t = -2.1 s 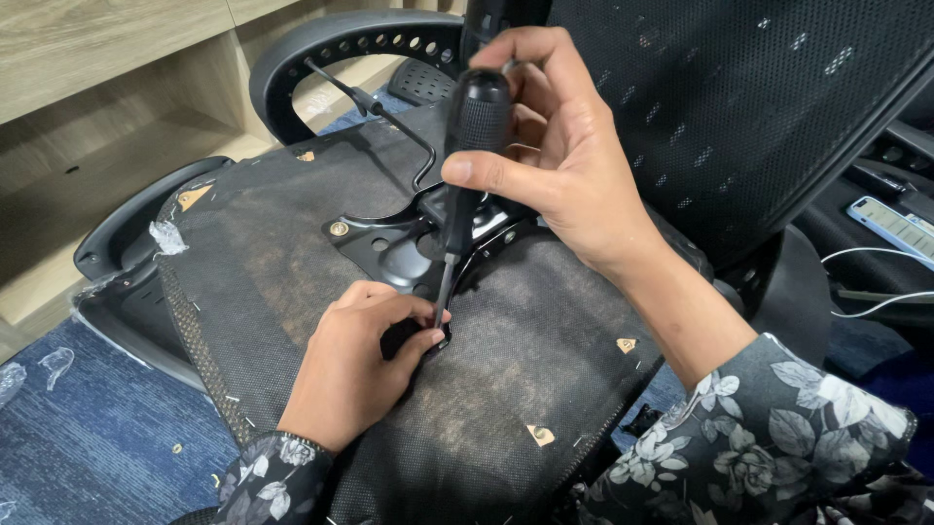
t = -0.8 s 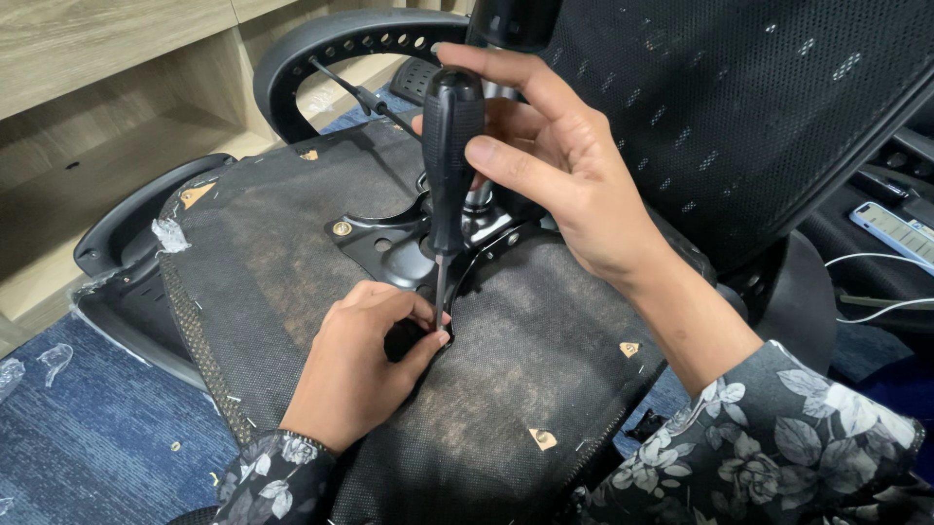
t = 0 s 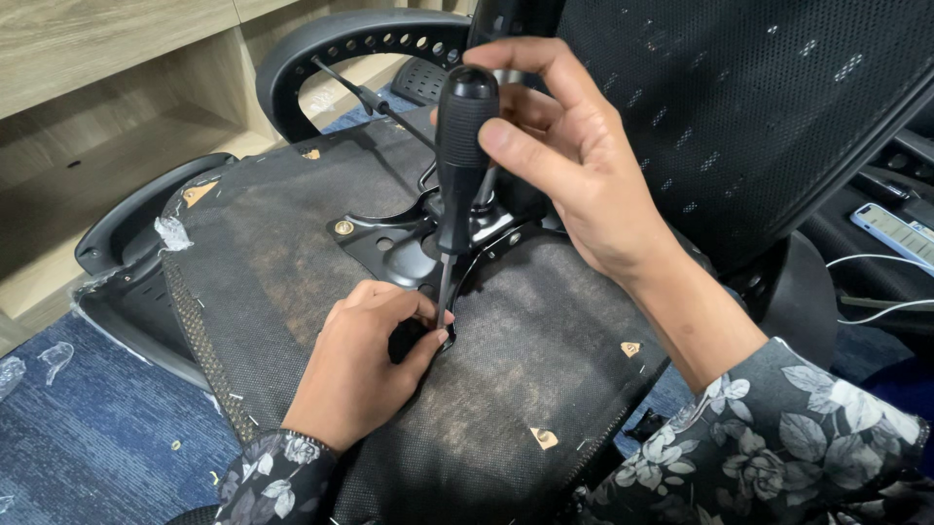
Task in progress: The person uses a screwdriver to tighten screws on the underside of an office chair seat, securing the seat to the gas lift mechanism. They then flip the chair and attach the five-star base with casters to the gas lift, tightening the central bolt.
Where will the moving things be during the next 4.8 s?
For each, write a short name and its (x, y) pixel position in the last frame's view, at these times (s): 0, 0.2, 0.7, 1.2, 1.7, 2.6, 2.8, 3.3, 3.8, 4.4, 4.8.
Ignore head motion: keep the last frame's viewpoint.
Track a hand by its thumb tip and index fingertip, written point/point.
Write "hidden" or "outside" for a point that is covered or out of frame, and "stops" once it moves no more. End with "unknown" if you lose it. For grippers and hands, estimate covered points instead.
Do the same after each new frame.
right hand: (484, 136)/(474, 68) (485, 154)/(468, 76) (487, 147)/(474, 76) (495, 127)/(474, 68) (480, 160)/(478, 68) (497, 121)/(467, 66) (507, 134)/(473, 69) (482, 153)/(468, 80) (488, 138)/(458, 73) (478, 159)/(469, 72) (485, 134)/(454, 62)

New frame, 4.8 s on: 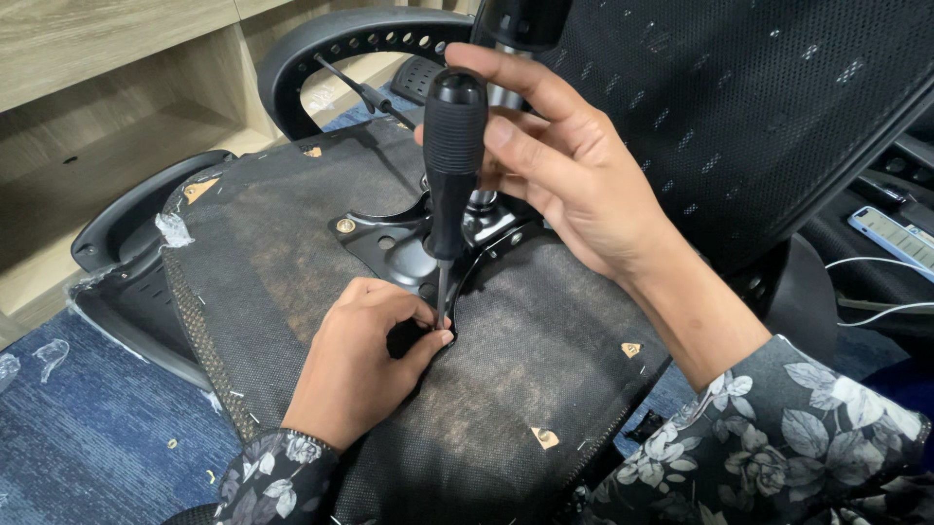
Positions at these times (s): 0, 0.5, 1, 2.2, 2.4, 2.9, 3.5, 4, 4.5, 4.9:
left hand: (445, 339)/(426, 326) (441, 340)/(429, 326) (430, 313)/(440, 294) (441, 319)/(439, 300) stops
right hand: (489, 133)/(459, 61) (500, 147)/(481, 71) (483, 157)/(469, 56) (496, 155)/(453, 72) (467, 175)/(447, 83) (473, 179)/(487, 98) (483, 152)/(445, 66) (470, 161)/(480, 94) (472, 156)/(499, 97) (482, 154)/(463, 46)

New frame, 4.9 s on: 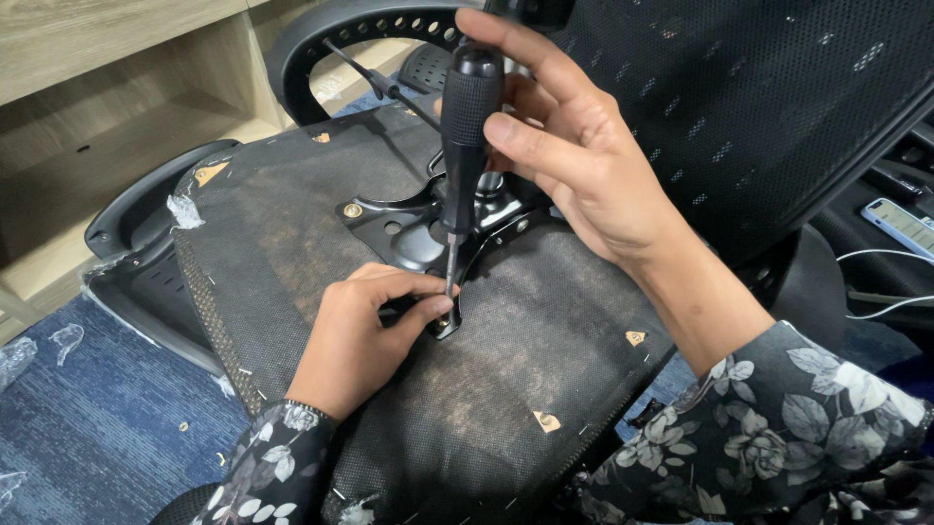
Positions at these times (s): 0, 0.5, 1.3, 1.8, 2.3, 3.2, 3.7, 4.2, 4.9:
right hand: (492, 134)/(474, 22) (486, 131)/(474, 36) (479, 136)/(473, 50) (478, 140)/(475, 51) (485, 146)/(477, 46) (472, 146)/(479, 59) (474, 137)/(494, 66) (468, 139)/(482, 57) (471, 135)/(474, 48)

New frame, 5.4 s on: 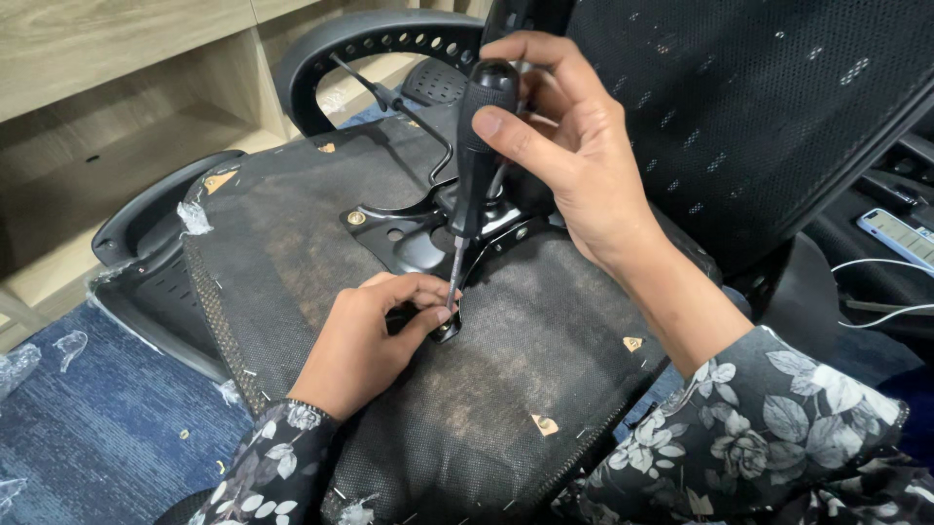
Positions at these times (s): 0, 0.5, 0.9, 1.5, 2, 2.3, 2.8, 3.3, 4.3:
black-handled screwdriver: (473, 187) (466, 199) (525, 147) (521, 188) (532, 187) (531, 185) (558, 192) (556, 183) (545, 162)
worn chair seat with gas lift: (435, 292) (435, 292) (435, 292) (453, 301) (471, 288) (459, 280) (448, 266) (448, 271) (509, 287)
black mesh-back office chair: (654, 190) (654, 190) (654, 190) (654, 190) (651, 165) (641, 152) (632, 146) (546, 121) (431, 125)
left hand: (445, 315)/(450, 291) (434, 303)/(457, 294) (393, 272)/(378, 227) (380, 262)/(359, 214) (398, 261)/(362, 209) (393, 257)/(344, 211) (269, 185)/(202, 162) (252, 261)/(166, 288) (468, 285)/(475, 272)
right hand: (479, 125)/(491, 67) (477, 128)/(476, 61) (584, 62)/(603, 1) (549, 101)/(558, 43) (528, 121)/(559, 32) (544, 119)/(560, 60) (594, 127)/(617, 58) (581, 110)/(578, 60) (601, 88)/(573, 63)

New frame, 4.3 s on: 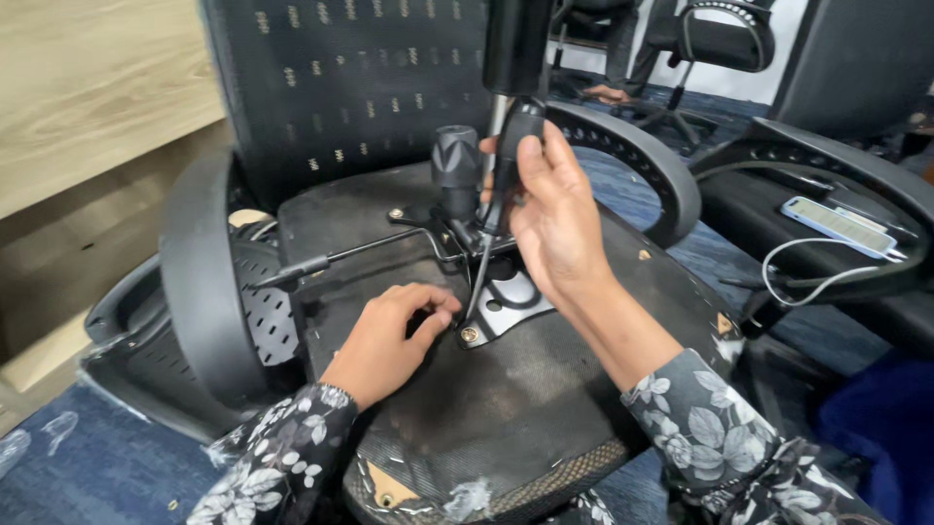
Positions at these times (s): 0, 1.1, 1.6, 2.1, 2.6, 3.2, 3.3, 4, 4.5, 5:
black-handled screwdriver: (498, 201) (494, 215) (482, 217) (465, 215) (466, 213) (476, 221) (475, 218) (489, 216) (466, 214) (452, 216)
left hand: (448, 316)/(453, 305) (440, 325)/(452, 308) (466, 305)/(487, 288) (472, 313)/(471, 311) (462, 309)/(480, 299) (464, 321)/(465, 313) (462, 321)/(478, 308) (460, 315)/(471, 303) (455, 321)/(475, 307) (465, 324)/(459, 318)
right hand: (531, 140)/(509, 123) (502, 157)/(511, 122) (490, 160)/(495, 125) (497, 156)/(452, 140) (494, 133)/(480, 108) (496, 143)/(502, 110) (499, 138)/(501, 114) (488, 146)/(491, 138) (484, 151)/(479, 102) (455, 175)/(473, 124)

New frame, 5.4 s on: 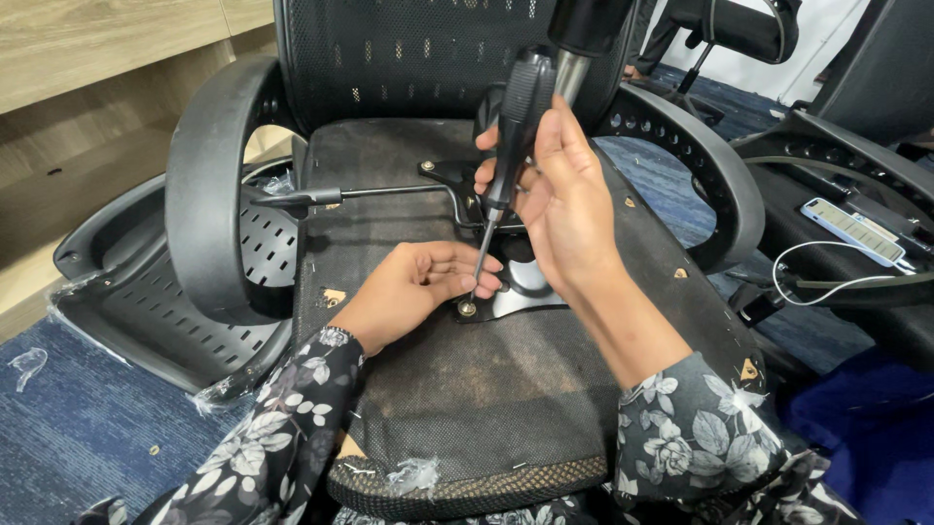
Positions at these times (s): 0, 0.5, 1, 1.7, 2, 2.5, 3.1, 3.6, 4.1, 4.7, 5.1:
black-handled screwdriver: (506, 168) (534, 177) (514, 179) (534, 179) (535, 174) (507, 171) (460, 195) (498, 209) (531, 198) (559, 196) (556, 196)
left hand: (473, 281)/(495, 267) (484, 291)/(486, 278) (475, 282)/(491, 271) (479, 277)/(501, 268) (472, 278)/(490, 265) (477, 291)/(483, 269) (478, 293)/(479, 279) (461, 308)/(480, 293) (464, 311)/(464, 297) (460, 312)/(467, 294) (464, 311)/(455, 299)
right hand: (556, 110)/(508, 92) (519, 138)/(530, 99) (503, 150)/(510, 117) (507, 151)/(507, 115) (495, 165)/(494, 133) (484, 191)/(489, 152) (474, 206)/(492, 183) (511, 217)/(483, 217) (538, 231)/(510, 197) (563, 221)/(544, 179) (560, 218)/(539, 181)

